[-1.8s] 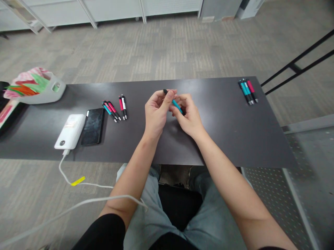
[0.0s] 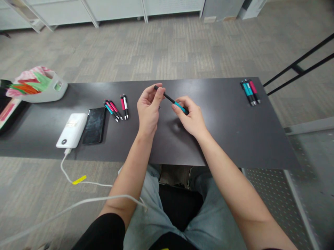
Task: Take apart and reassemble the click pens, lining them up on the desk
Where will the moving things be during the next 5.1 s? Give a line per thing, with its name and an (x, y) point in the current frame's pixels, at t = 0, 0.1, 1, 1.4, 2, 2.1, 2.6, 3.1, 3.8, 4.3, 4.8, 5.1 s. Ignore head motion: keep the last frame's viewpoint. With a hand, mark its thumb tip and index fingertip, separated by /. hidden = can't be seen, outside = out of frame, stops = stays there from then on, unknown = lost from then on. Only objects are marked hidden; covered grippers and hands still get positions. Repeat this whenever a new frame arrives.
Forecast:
teal pen barrel: (181, 108) (181, 108) (178, 104) (178, 104) (186, 109) (186, 109) (188, 105) (193, 107) (200, 109) (197, 110) (202, 108) (194, 111)
black pen grip section: (165, 95) (166, 96) (167, 94) (169, 96) (151, 88) (151, 88) (146, 87) (164, 100) (163, 107) stops
white ink refill: hidden hidden hidden hidden (167, 98) (167, 98) (169, 97) (185, 89) (182, 106) (179, 107) (184, 105) (179, 105)
small pen spring: hidden hidden hidden hidden hidden hidden (160, 93) (176, 84) (175, 105) (172, 105) hidden hidden
left hand: (166, 82)/(160, 85) (166, 82)/(160, 85) (175, 95)/(170, 95) (179, 91)/(169, 96) (156, 81)/(149, 82) (153, 80)/(147, 81) (147, 79)/(144, 82) (167, 101)/(165, 96) (168, 111)/(169, 102) (167, 111)/(170, 105) (165, 107)/(166, 108) (167, 107)/(167, 109)
right hand: (165, 105)/(174, 106) (165, 105)/(174, 107) (168, 102)/(173, 105) (168, 101)/(173, 106) (171, 102)/(173, 105) (172, 102)/(174, 105) (176, 101)/(178, 104) (192, 95)/(193, 98) (190, 108)/(191, 109) (186, 108)/(187, 109) (193, 107)/(192, 107) (187, 110)/(187, 111)

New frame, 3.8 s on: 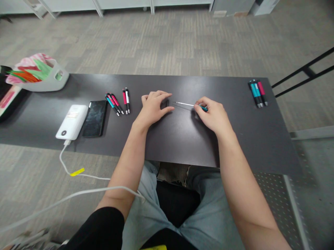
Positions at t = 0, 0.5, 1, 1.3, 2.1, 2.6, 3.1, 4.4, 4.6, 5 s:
teal pen barrel: (204, 108) (200, 109) (206, 107) (198, 109) (197, 111) (191, 112) (190, 108) (194, 105) (193, 106) (196, 104)
white ink refill: (185, 104) (182, 104) (187, 103) (183, 103) (183, 105) (178, 104) stops
small pen spring: (178, 103) (175, 102) hidden hidden hidden hidden hidden hidden (167, 106) (167, 106)
left hand: (170, 108)/(172, 99) (169, 108)/(173, 102) (168, 104)/(169, 105) (170, 104)/(169, 106) (169, 107)/(172, 105) (168, 109)/(171, 99) (164, 109)/(167, 101) (162, 104)/(165, 100) (156, 102)/(162, 99) (157, 99)/(159, 100)
right hand: (193, 107)/(194, 107) (190, 106)/(191, 108) (197, 105)/(196, 106) (191, 108)/(190, 109) (192, 116)/(187, 111) (184, 114)/(180, 113) (184, 113)/(180, 109) (191, 107)/(187, 104) (191, 107)/(188, 105) (194, 105)/(191, 105)

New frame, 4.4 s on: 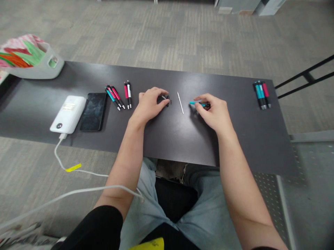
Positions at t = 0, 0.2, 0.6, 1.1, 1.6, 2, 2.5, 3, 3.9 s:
teal pen barrel: (198, 103) (198, 104) (201, 102) (193, 102) (192, 103) (188, 101) (186, 101) (186, 101) (196, 101)
white ink refill: (181, 103) (181, 103) (181, 103) (182, 110) (177, 102) stops
silver pen click plunger: (164, 97) (163, 99) (163, 94) (185, 103) (186, 102) (186, 102) (186, 102) (182, 102) (186, 104)
left hand: (165, 100)/(169, 96) (159, 98)/(164, 96) (160, 95)/(162, 96) (182, 104)/(185, 103) (178, 105)/(180, 102) (173, 101)/(174, 98) (160, 96)/(161, 93) (157, 95)/(160, 93) (181, 102)/(184, 106)
right hand: (196, 105)/(191, 102) (195, 105)/(192, 103) (198, 104)/(195, 103) (191, 109)/(188, 103) (186, 112)/(185, 103) (183, 111)/(182, 101) (188, 108)/(186, 94) (184, 110)/(181, 102) (194, 103)/(195, 103)

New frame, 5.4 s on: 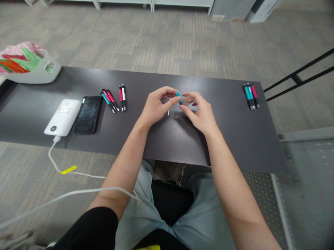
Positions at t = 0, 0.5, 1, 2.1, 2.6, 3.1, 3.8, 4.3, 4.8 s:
teal pen barrel: (180, 99) (158, 88) (160, 91) (181, 107) (181, 105) (181, 103) (154, 88) (152, 96) (155, 99)
white ink refill: (169, 107) (173, 104) (183, 103) (199, 94) (190, 99) (189, 98) (158, 79) (155, 89) (159, 93)
small pen spring: (164, 104) (164, 104) (164, 104) (164, 104) (164, 104) (164, 104) (164, 104) (167, 103) (175, 89)
left hand: (182, 96)/(175, 96) (161, 75)/(156, 79) (166, 79)/(161, 84) (187, 110)/(183, 108) (184, 109)/(182, 106) (184, 107)/(182, 105) (157, 89)/(158, 88) (155, 99)/(156, 98) (158, 102)/(159, 101)
right hand: (178, 106)/(177, 97) (176, 112)/(173, 111) (191, 108)/(189, 111) (183, 100)/(190, 101) (184, 95)/(188, 99) (181, 96)/(186, 102) (172, 111)/(172, 108) (166, 107)/(168, 105) (172, 86)/(179, 89)

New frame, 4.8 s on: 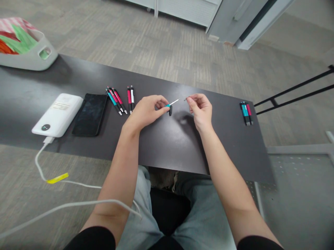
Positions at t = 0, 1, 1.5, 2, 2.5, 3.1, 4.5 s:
black pen grip section: (171, 110) (171, 110) (171, 108) (182, 102) (187, 99) (184, 99) (180, 101)
small pen spring: (186, 99) (179, 103) (174, 95) (173, 97) (176, 101) hidden hidden
right hand: (185, 96)/(187, 98) (175, 101)/(180, 99) (168, 116)/(168, 104) (174, 103)/(180, 97) (187, 96)/(189, 93) (183, 99)/(188, 95) (178, 101)/(183, 99)

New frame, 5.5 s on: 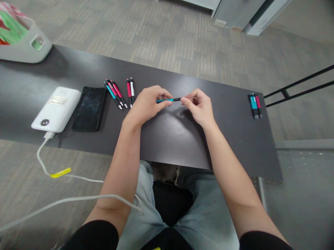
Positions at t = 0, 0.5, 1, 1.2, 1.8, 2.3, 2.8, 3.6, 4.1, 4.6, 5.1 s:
teal pen barrel: (164, 101) (165, 101) (165, 102) (166, 102) (166, 102) (166, 101) (168, 100) (159, 93) (162, 97) (164, 99) (165, 96)
black pen grip section: (178, 99) (180, 100) (180, 101) (181, 103) (181, 103) (180, 101) (181, 100) (174, 90) (177, 96) (179, 99) (180, 96)
small pen tip cone: hidden hidden hidden hidden hidden hidden hidden (171, 106) (185, 95) (186, 100) (187, 96)
left hand: (171, 104)/(172, 102) (172, 104)/(173, 103) (172, 105)/(174, 103) (171, 105)/(174, 104) (173, 105)/(173, 103) (173, 104)/(173, 102) (173, 101)/(174, 103) (166, 95)/(166, 94) (169, 99)/(169, 99) (170, 101)/(171, 101) (171, 99)/(172, 100)
right hand: (175, 98)/(187, 101) (178, 96)/(187, 106) (178, 98)/(186, 105) (180, 96)/(186, 106) (179, 98)/(186, 108) (178, 100)/(185, 105) (176, 96)/(188, 105) (169, 107)/(169, 106) (180, 95)/(185, 96) (178, 92)/(186, 104) (179, 91)/(187, 104)

